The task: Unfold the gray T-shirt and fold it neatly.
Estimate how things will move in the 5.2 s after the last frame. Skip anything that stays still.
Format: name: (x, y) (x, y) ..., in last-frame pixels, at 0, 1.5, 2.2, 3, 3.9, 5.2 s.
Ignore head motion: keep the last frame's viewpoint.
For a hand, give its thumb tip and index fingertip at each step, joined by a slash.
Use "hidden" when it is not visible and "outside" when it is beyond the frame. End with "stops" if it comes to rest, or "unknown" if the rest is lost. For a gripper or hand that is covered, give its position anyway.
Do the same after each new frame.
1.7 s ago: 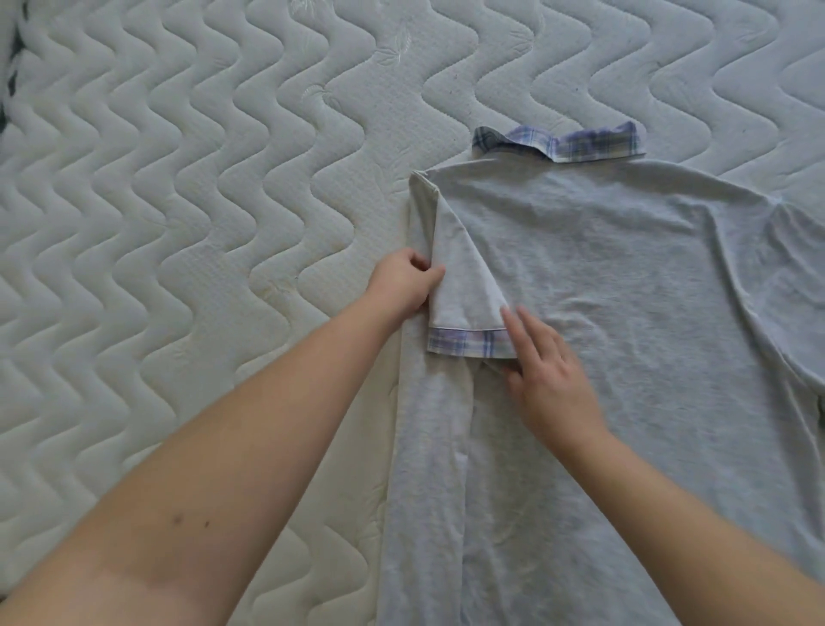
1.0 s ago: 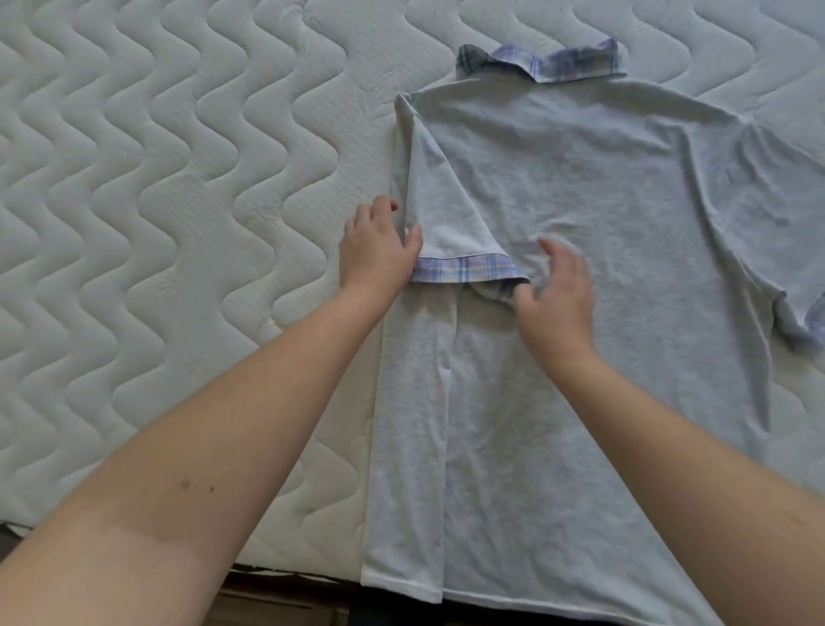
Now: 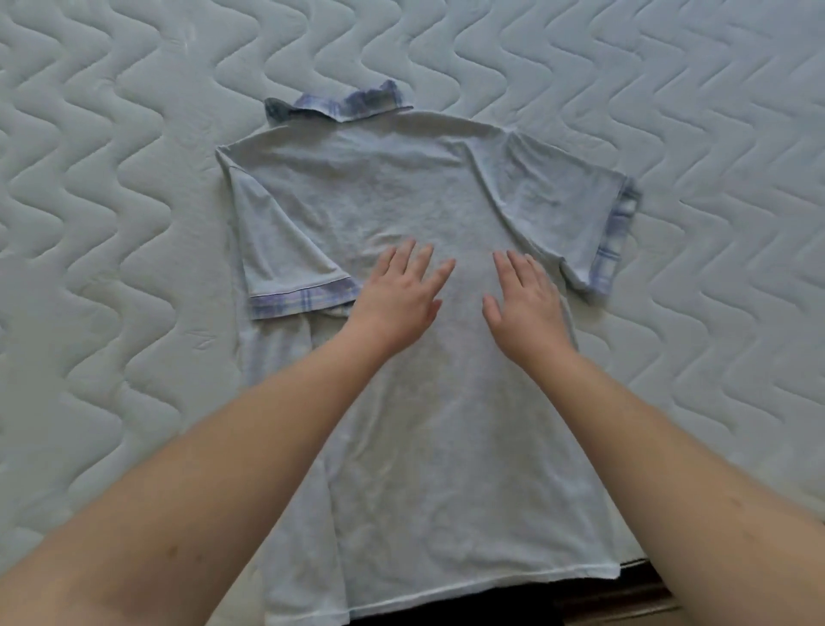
gray T-shirt with plaid collar: (419, 336) (420, 308) (394, 319) (402, 319) (405, 314) (389, 326)
left hand: (437, 297)/(446, 253) (423, 130)/(477, 178) (431, 143)/(413, 151) (453, 115)/(451, 122) (501, 304)/(501, 309) (481, 439)/(470, 435)
right hand: (487, 292)/(502, 249) (470, 232)/(457, 179) (480, 275)/(490, 247) (495, 265)/(503, 273) (509, 337)/(523, 327) (542, 502)/(535, 506)

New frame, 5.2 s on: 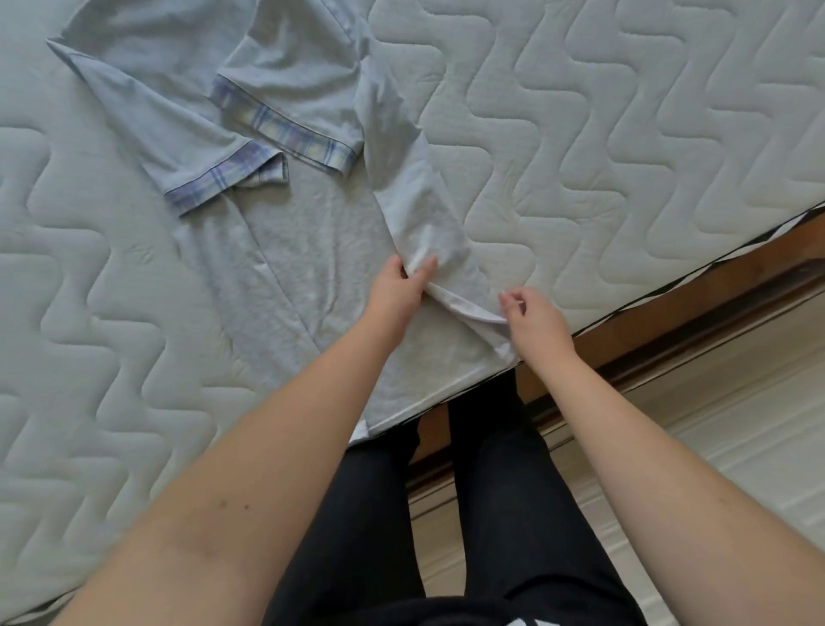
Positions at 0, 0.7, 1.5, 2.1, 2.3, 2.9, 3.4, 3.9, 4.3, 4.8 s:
gray T-shirt with plaid collar: (309, 181) (311, 187) (310, 194) (306, 191) (310, 191) (302, 180) (305, 184) (290, 172) stops
left hand: (431, 256)/(424, 260) (457, 320)/(455, 318) (457, 374)/(448, 383) (456, 369)/(456, 378) (457, 369)/(454, 382) (402, 224)/(385, 225) (388, 225)/(381, 234) (350, 167)/(332, 174) (315, 103)/(313, 119) (231, 79)/(208, 77)
right hand: (502, 292)/(501, 302) (470, 313)/(482, 314) (509, 346)/(519, 348) (507, 345)/(514, 346) (513, 344)/(521, 343) (451, 238)/(444, 219) (439, 211)/(456, 203) (387, 106)/(403, 87) (372, 91)/(392, 78) (364, 90)/(389, 76)

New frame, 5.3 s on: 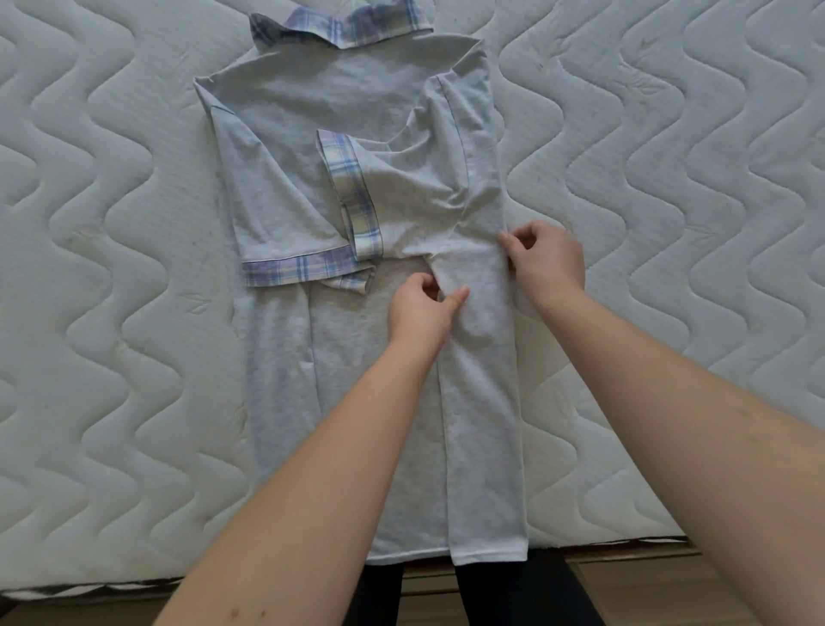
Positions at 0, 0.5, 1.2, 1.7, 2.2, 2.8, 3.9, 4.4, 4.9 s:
gray T-shirt with plaid collar: (376, 278) (374, 282) (371, 293) (378, 286) (384, 278) (377, 273) (374, 294) (376, 287) (371, 282)
left hand: (463, 281)/(445, 286) (442, 290)/(436, 295) (449, 174)/(446, 172) (480, 72)/(460, 66) (494, 71)/(482, 59) (413, 152)/(367, 144) (322, 140)/(304, 124) (334, 132)/(343, 132) (370, 162)/(367, 157)
right hand: (502, 232)/(506, 242) (496, 267)/(510, 276) (481, 191)/(504, 174) (499, 141)/(508, 143) (491, 147)/(508, 145) (490, 140)/(507, 137) (407, 262)/(392, 248) (440, 177)/(449, 128) (470, 92)/(484, 63)

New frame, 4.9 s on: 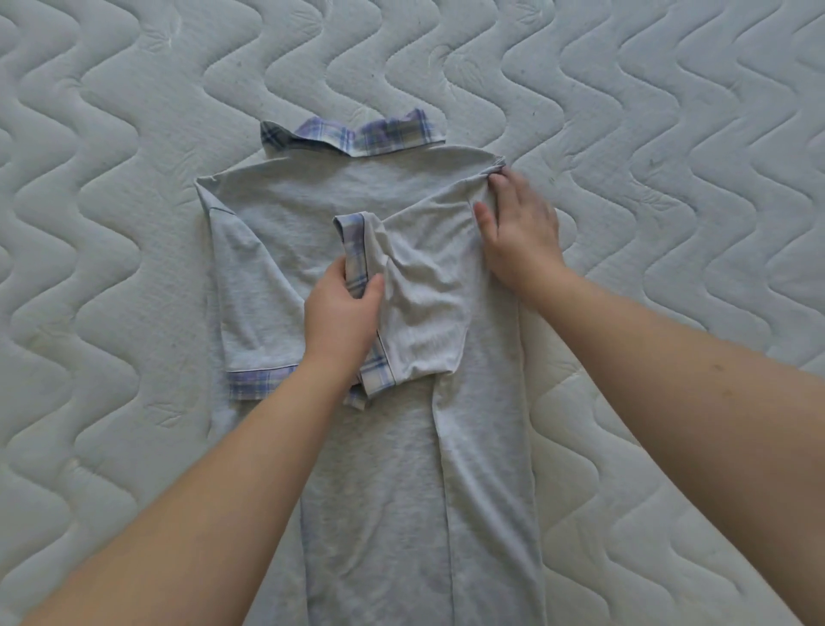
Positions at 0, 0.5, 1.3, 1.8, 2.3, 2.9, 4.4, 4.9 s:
left hand: (376, 269)/(375, 264) (367, 265)/(371, 263) (372, 264)/(375, 244) (431, 381)/(435, 322) (378, 381)/(392, 363) (480, 336)/(469, 280) (452, 393)/(428, 385) (470, 528)/(458, 534)
right hand: (483, 201)/(496, 173) (491, 195)/(501, 168) (447, 252)/(446, 212) (469, 256)/(489, 256) (471, 294)/(494, 299) (466, 234)/(459, 194) (483, 436)/(512, 422) (495, 521)/(509, 522)

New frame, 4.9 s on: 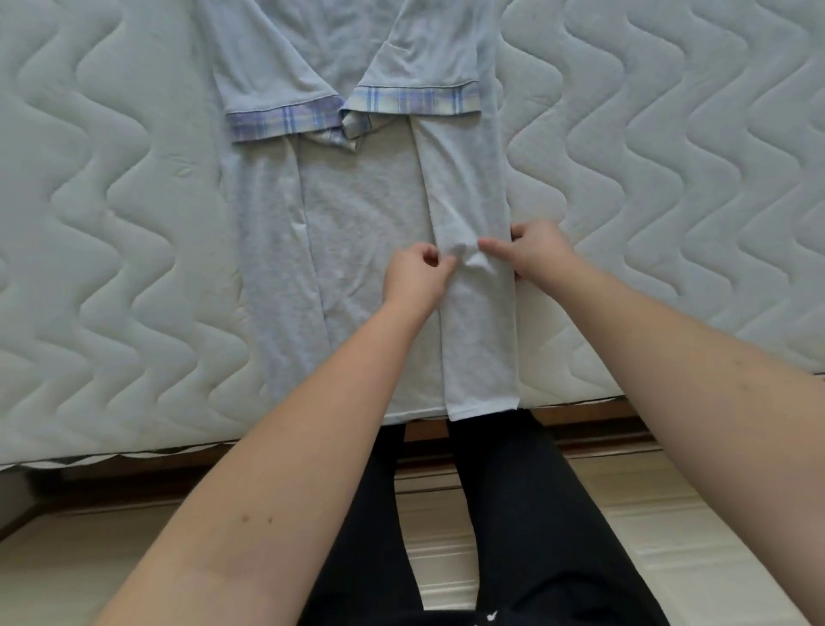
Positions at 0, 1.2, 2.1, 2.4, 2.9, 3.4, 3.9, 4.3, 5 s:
gray T-shirt with plaid collar: (367, 155) (364, 173) (367, 165) (368, 164) (357, 168) (362, 175) (360, 175) (347, 186) (348, 190)
left hand: (453, 254)/(444, 263) (401, 340)/(396, 358) (337, 354)/(328, 348) (333, 344)/(328, 341) (338, 404)/(336, 355) (294, 398)/(264, 378) (289, 419)/(262, 391) (281, 449)/(271, 395) (207, 479)/(225, 449)
right hand: (474, 244)/(487, 252) (461, 323)/(483, 323) (296, 180)/(304, 183) (296, 220)/(307, 223) (329, 326)/(328, 331) (475, 356)/(498, 327) (487, 380)/(508, 365) (496, 432)/(494, 369) (591, 412)/(574, 378)

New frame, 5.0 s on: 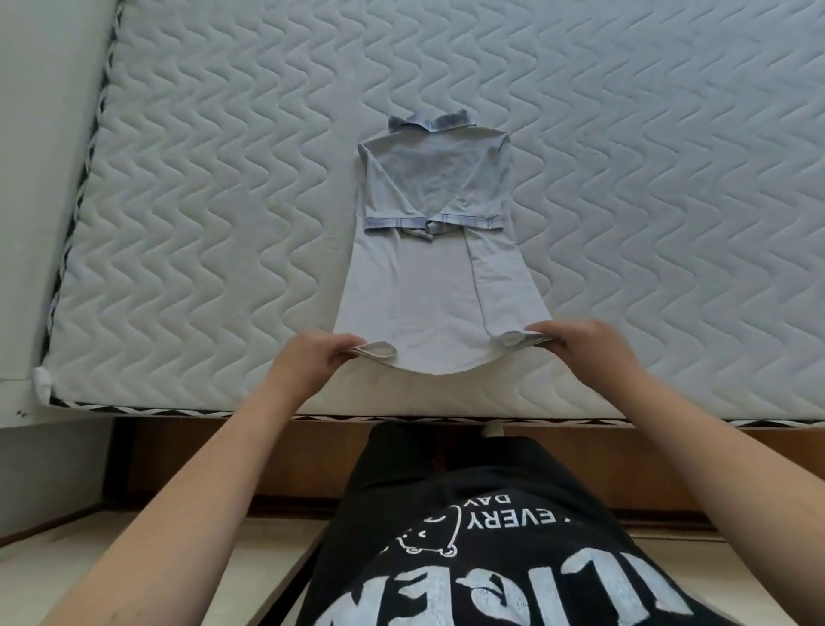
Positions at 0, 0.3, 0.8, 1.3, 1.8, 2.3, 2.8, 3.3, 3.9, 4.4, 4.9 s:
gray T-shirt with plaid collar: (434, 245) (435, 295) (419, 263) (429, 246) (436, 252) (438, 268) (440, 273) (437, 261) (455, 88) (443, 221) (442, 234)
left hand: (354, 353)/(363, 343) (359, 411)/(359, 406) (329, 315)/(333, 316) (339, 214)/(349, 212) (370, 167)/(382, 168) (392, 189)/(386, 183) (400, 198)/(392, 192) (396, 192)/(389, 185) (378, 56)/(370, 60) (395, 278)/(408, 264) (429, 297)/(420, 274)
right hand: (538, 342)/(531, 329) (540, 393)/(540, 387) (514, 305)/(511, 304) (501, 203)/(501, 206) (490, 166)/(486, 167) (474, 175)/(474, 175) (464, 189)/(473, 181) (470, 179)/(476, 173) (516, 44)/(512, 32) (504, 284)/(493, 272) (486, 288)/(503, 263)

